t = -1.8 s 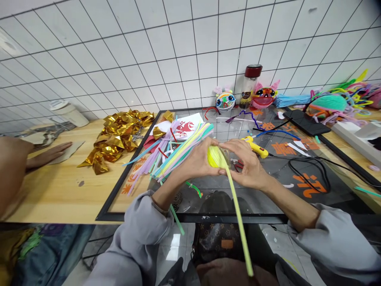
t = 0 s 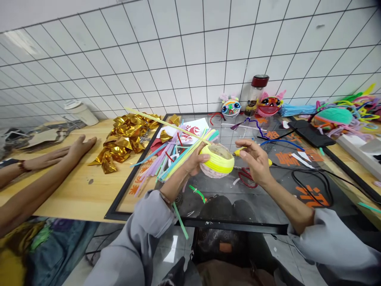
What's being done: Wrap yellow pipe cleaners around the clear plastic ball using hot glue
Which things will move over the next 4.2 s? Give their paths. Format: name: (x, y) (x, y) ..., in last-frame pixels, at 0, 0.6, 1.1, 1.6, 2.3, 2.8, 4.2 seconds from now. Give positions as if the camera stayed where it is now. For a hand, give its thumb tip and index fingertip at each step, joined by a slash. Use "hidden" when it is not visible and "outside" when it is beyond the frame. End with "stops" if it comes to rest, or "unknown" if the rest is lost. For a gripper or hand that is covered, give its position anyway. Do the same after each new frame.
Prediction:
clear plastic ball wrapped in yellow: (217, 160) (217, 162) (216, 164) (222, 162) (227, 173) stops
yellow pipe cleaner strand: (170, 126) (165, 128) (175, 138) (165, 120) (187, 150) (169, 153) (159, 163)
yellow hot glue gun: (250, 154) (250, 154) (250, 154) (252, 150) (260, 139) (257, 142) (253, 144)
left hand: (211, 157)/(214, 146) (216, 161)/(217, 149) (219, 165)/(217, 152) (219, 158)/(219, 147) (229, 179)/(225, 159) (225, 179)/(222, 159) (225, 182)/(224, 161)
right hand: (240, 153)/(237, 144) (223, 174)/(222, 159) (224, 175)/(221, 162) (246, 155)/(255, 154) (257, 146)/(263, 141) (253, 152)/(261, 145) (251, 152)/(258, 149)

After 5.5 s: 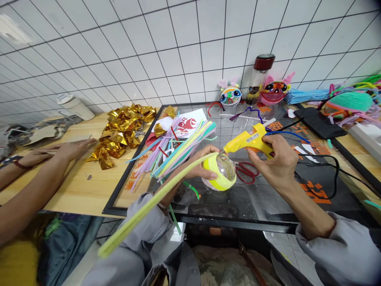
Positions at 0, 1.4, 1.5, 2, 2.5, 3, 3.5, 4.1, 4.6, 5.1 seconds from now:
yellow pipe cleaner strand: (158, 197) (155, 194) (155, 194) (156, 196) (155, 194) (155, 197) (157, 199) (156, 196) (152, 182) (152, 182)

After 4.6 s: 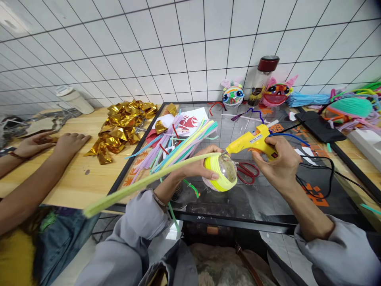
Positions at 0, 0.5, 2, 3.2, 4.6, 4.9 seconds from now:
clear plastic ball wrapped in yellow: (220, 172) (220, 171) (215, 162) (217, 166) stops
yellow pipe cleaner strand: (152, 179) (152, 179) (223, 218) (291, 204) stops
yellow hot glue gun: (252, 141) (251, 143) (257, 148) stops
right hand: (254, 148)/(260, 144) (252, 152)/(259, 146) (214, 182)/(208, 175) (235, 172)/(225, 177) stops

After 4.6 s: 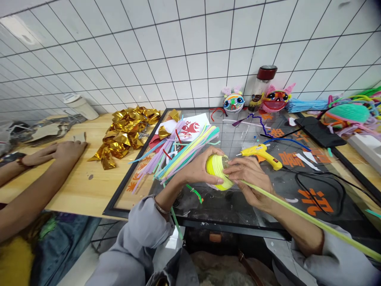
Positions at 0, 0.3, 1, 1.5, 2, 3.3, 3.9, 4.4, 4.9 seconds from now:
yellow pipe cleaner strand: (298, 211) (297, 211) (297, 215) (292, 173) (292, 170) (298, 191) (298, 198) (298, 201) (298, 205)
left hand: (224, 185)/(222, 159) (225, 185)/(222, 159) (225, 185)/(223, 159) (226, 185)/(223, 158) (225, 185)/(223, 158) (223, 177)/(223, 158) (223, 156)/(221, 160) (222, 159)/(221, 159) (225, 164)/(221, 158)

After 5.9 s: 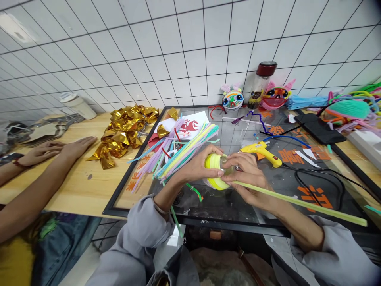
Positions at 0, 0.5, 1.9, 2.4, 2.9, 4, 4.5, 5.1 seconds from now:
yellow pipe cleaner strand: (296, 201) (291, 199) (293, 199) (291, 194) (290, 192) (287, 190) (286, 191) (263, 137)
left hand: (225, 175)/(220, 158) (225, 175)/(221, 157) (225, 172)/(219, 161) (225, 175)/(220, 160) (227, 176)/(221, 161) (228, 181)/(223, 161) (231, 194)/(225, 160) (227, 182)/(220, 153)
right hand: (228, 180)/(223, 183) (228, 179)/(223, 182) (228, 177)/(223, 179) (229, 175)/(226, 177) (229, 174)/(225, 178) (229, 173)/(224, 175) (230, 173)/(224, 174) (230, 170)/(228, 157)

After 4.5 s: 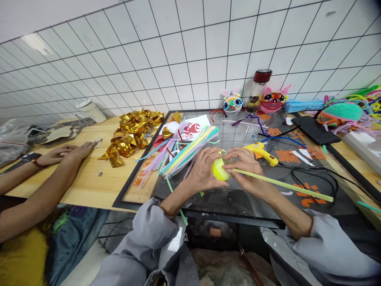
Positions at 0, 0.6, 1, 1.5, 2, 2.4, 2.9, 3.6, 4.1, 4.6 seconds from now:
clear plastic ball wrapped in yellow: (221, 168) (221, 165) (220, 167) (220, 168) (220, 168) (218, 167) (214, 165) stops
yellow pipe cleaner strand: (279, 184) (258, 137) (250, 126) (260, 130) (253, 122) (243, 121) (217, 114) (217, 116) (219, 117) (224, 120)
yellow hot glue gun: (259, 150) (259, 150) (259, 150) (259, 150) (259, 150) (259, 150) (259, 150) (254, 150) (256, 133) (245, 136)
left hand: (230, 190)/(224, 158) (226, 178)/(220, 152) (222, 179)/(219, 153) (224, 180)/(222, 156) (222, 180)/(221, 156) (221, 177)/(219, 154) (215, 171)/(216, 151) (214, 170)/(215, 151) (213, 173)/(216, 152) (212, 174)/(216, 154)
right hand: (228, 169)/(223, 170) (229, 166)/(226, 155) (229, 164)/(227, 156) (224, 157)/(222, 152) (221, 155)/(219, 157) (225, 156)/(224, 152) (227, 169)/(222, 170) (250, 151)/(261, 151) (253, 141)/(259, 137) (246, 143)/(251, 136)

